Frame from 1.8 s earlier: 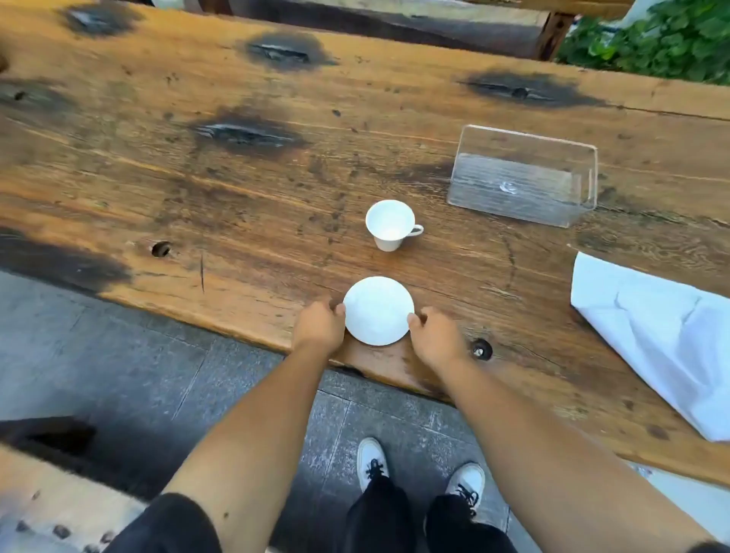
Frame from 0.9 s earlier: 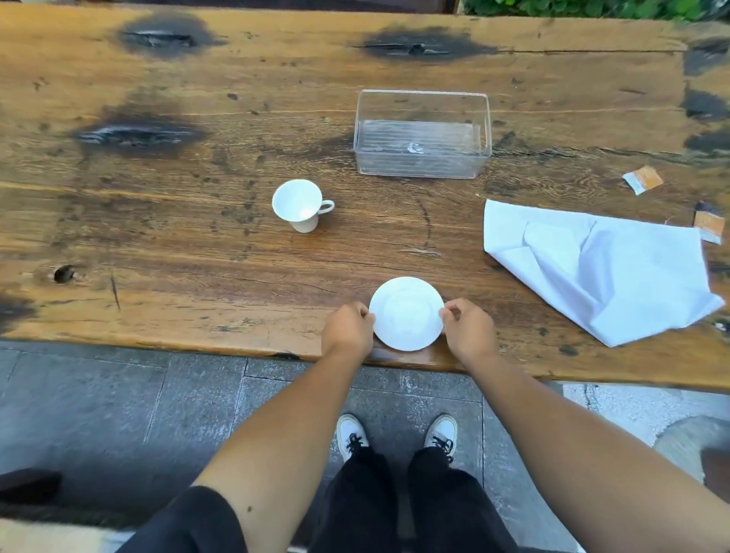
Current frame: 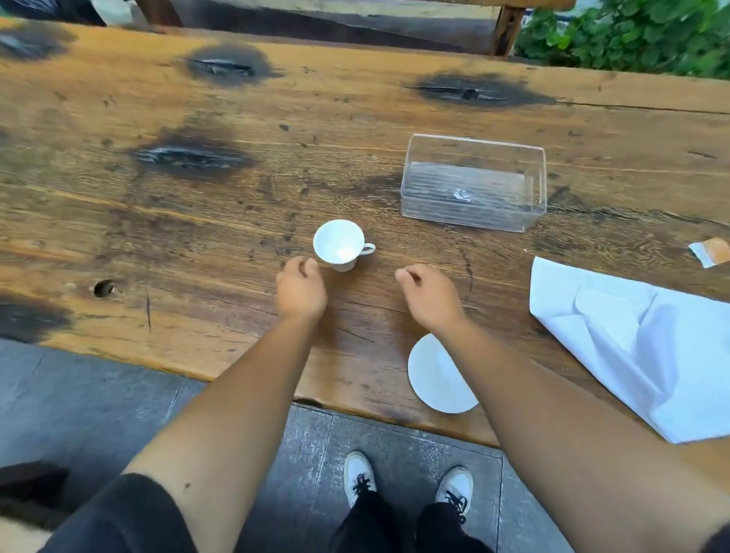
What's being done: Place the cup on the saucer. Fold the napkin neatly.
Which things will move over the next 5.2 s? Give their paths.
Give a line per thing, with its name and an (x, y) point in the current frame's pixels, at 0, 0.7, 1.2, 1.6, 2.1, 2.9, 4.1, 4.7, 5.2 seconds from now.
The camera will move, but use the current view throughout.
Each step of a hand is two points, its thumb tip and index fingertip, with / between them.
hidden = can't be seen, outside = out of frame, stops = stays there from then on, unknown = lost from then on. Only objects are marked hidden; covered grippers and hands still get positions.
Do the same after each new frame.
white teacup: (339, 245) (358, 245) (456, 355) (456, 365) (467, 366) stops
white cloth napkin: (650, 342) (650, 342) (650, 342) (650, 342) (650, 342) (617, 356) (715, 335) outside (678, 349)
left hand: (307, 261)/(305, 261) (328, 240)/(339, 242) (422, 346)/(440, 358) (424, 353)/(439, 361) (475, 310)/(464, 284) (579, 301)/(598, 291) (661, 242)/(663, 240) outside (602, 426)/(622, 427)
right hand: (401, 271)/(399, 276) (386, 238)/(374, 240) (489, 349)/(478, 365) (488, 358)/(475, 372) (614, 360)/(601, 358) (672, 310)/(653, 306) outside unknown

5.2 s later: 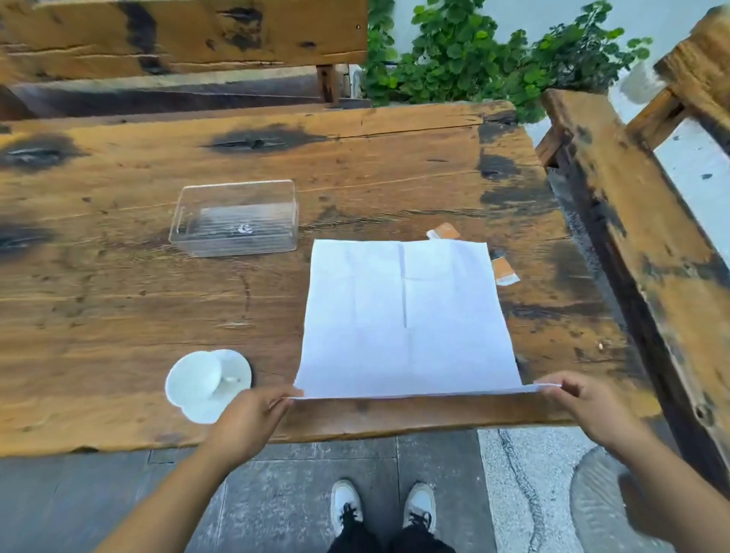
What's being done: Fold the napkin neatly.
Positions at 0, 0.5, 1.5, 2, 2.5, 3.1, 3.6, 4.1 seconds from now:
white cloth napkin: (405, 319) (413, 371) (389, 373) (402, 364) (453, 343) (422, 335) (414, 341) (411, 348)
left hand: (293, 399)/(308, 395) (296, 329)/(307, 332) (351, 367)/(337, 337) (360, 362)/(340, 329) (391, 348)/(375, 315) (397, 357)/(379, 328) (360, 364)/(366, 335) (415, 411)/(419, 385)
right hand: (542, 394)/(537, 395) (531, 324)/(530, 333) (436, 354)/(440, 329) (504, 377)/(520, 364) (559, 335)/(559, 344) (399, 353)/(399, 347) (381, 361)/(383, 352) (433, 341)/(423, 325)

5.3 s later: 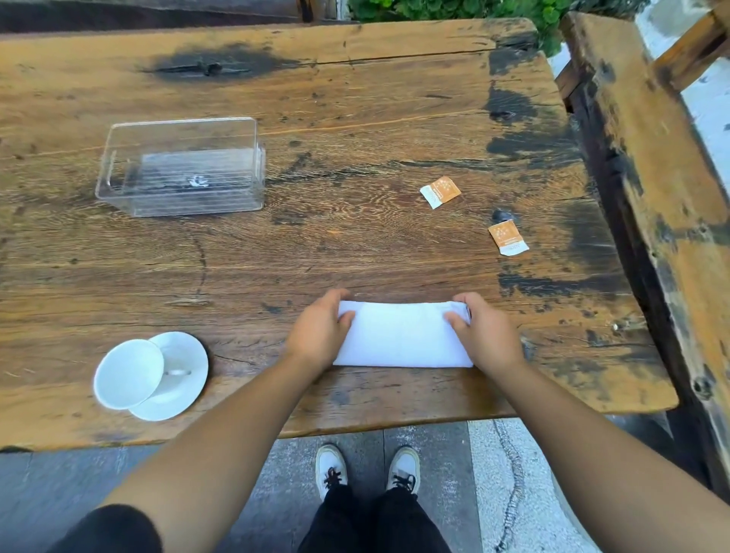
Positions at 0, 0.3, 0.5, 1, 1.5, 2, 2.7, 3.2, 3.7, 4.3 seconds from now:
white cloth napkin: (404, 334) (402, 334) (398, 332) (422, 353) (421, 380) (421, 367) (422, 347) (421, 343) (422, 342) (322, 360)
left hand: (349, 310)/(346, 291) (389, 352)/(387, 313) (389, 355)/(383, 310) (387, 380)/(402, 341) (370, 424)/(403, 390) (398, 404)/(411, 389) (396, 320)/(394, 340) (395, 310)/(383, 323) (422, 358)/(418, 315) (313, 385)/(302, 340)
right hand: (449, 312)/(457, 300) (411, 349)/(415, 315) (408, 355)/(411, 319) (428, 443)/(444, 394) (466, 446)/(432, 420) (450, 408)/(443, 399) (445, 330)/(451, 344) (447, 323)/(466, 327) (427, 358)/(438, 327) (321, 383)/(333, 348)

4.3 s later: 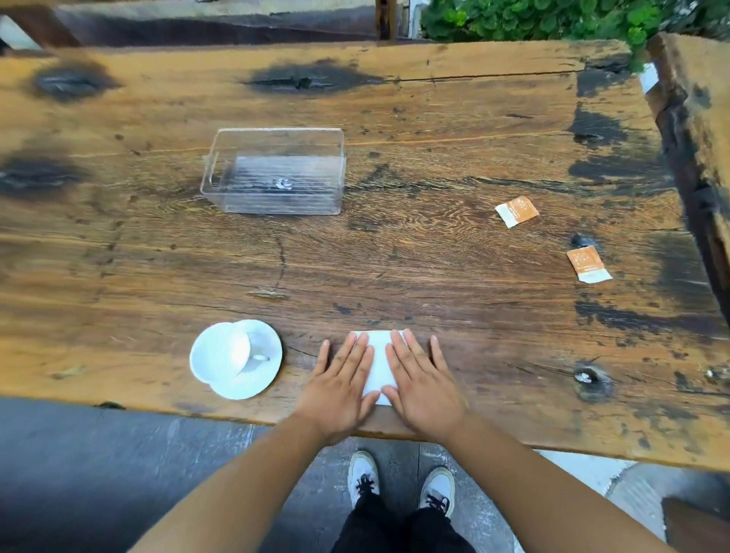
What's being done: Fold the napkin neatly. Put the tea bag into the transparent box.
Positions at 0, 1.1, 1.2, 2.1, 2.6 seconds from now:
white cloth napkin: (380, 365) (356, 381) stops
orange and white tea bag: (517, 211) (517, 211) (517, 211) (513, 199) (247, 144)
orange and white tea bag: (589, 265) (589, 265) (589, 265) (575, 244) (312, 144)
left hand: (379, 388)/(370, 343) (440, 286)/(427, 247) (470, 264)/(456, 232) (508, 204)/(503, 199) (242, 139)/(243, 149)
right hand: (386, 387)/(397, 355) (532, 303)/(550, 286) (570, 290)/(584, 284) (568, 242)/(589, 244) (316, 141)/(317, 140)

